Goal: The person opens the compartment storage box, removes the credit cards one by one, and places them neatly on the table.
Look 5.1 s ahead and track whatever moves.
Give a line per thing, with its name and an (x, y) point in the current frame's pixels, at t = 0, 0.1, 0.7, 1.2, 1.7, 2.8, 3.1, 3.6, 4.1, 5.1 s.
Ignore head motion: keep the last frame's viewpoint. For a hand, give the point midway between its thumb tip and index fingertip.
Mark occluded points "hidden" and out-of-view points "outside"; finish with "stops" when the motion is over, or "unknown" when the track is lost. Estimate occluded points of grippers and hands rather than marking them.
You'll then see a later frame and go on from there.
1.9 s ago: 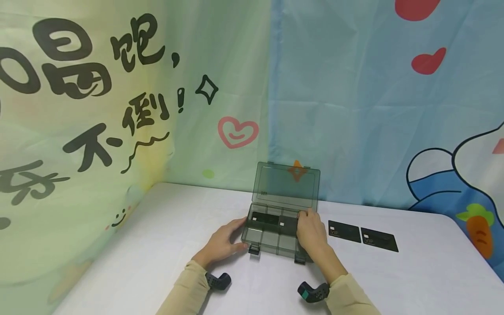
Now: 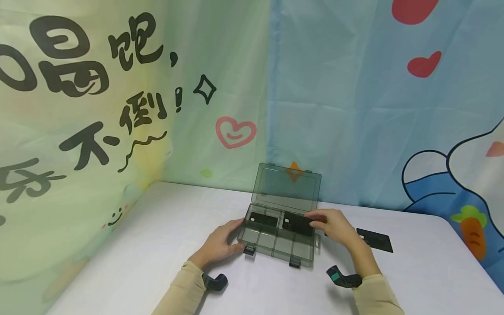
black credit card: (298, 224) (299, 223) (294, 218) (295, 217) (301, 211) (307, 218) (307, 219) (308, 221) (311, 221) (357, 222)
right hand: (312, 218) (312, 217) (310, 213) (312, 211) (318, 206) (319, 217) (319, 219) (319, 220) (324, 219) (369, 219)

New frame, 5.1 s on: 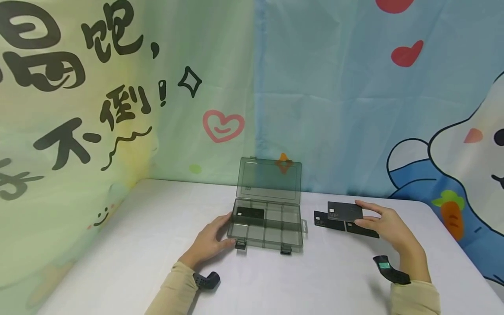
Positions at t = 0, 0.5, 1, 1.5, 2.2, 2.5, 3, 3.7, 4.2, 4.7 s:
black credit card: (345, 212) (361, 225) (369, 239) (369, 242) (368, 241) (367, 241) (368, 241) (366, 242) stops
right hand: (356, 208) (372, 220) (381, 233) (380, 238) (379, 239) (379, 238) (380, 239) (380, 241) stops

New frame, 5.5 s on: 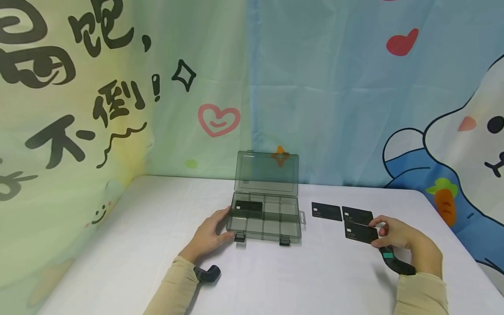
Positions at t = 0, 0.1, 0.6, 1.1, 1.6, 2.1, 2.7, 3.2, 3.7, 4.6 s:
right hand: (372, 231) (372, 231) (366, 216) (340, 196) (306, 193) (274, 197) (266, 204) stops

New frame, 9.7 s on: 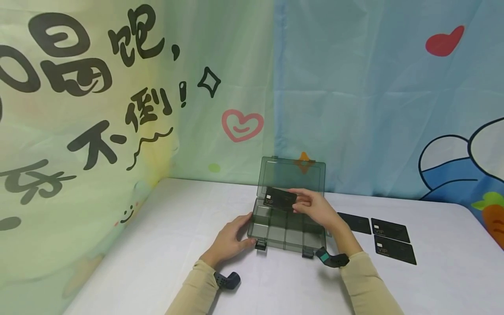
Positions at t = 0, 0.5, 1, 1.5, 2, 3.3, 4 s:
black credit card: (280, 199) (285, 199) (297, 200) (311, 200) (326, 204) (354, 222) (356, 233)
right hand: (295, 196) (300, 195) (312, 195) (326, 196) (342, 199) (369, 215) (370, 226)

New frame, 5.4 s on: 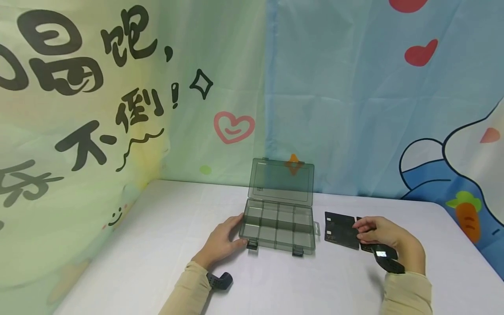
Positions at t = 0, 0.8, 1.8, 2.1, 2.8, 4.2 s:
right hand: (359, 231) (365, 213) (343, 228) (345, 229) (321, 206) (321, 191)

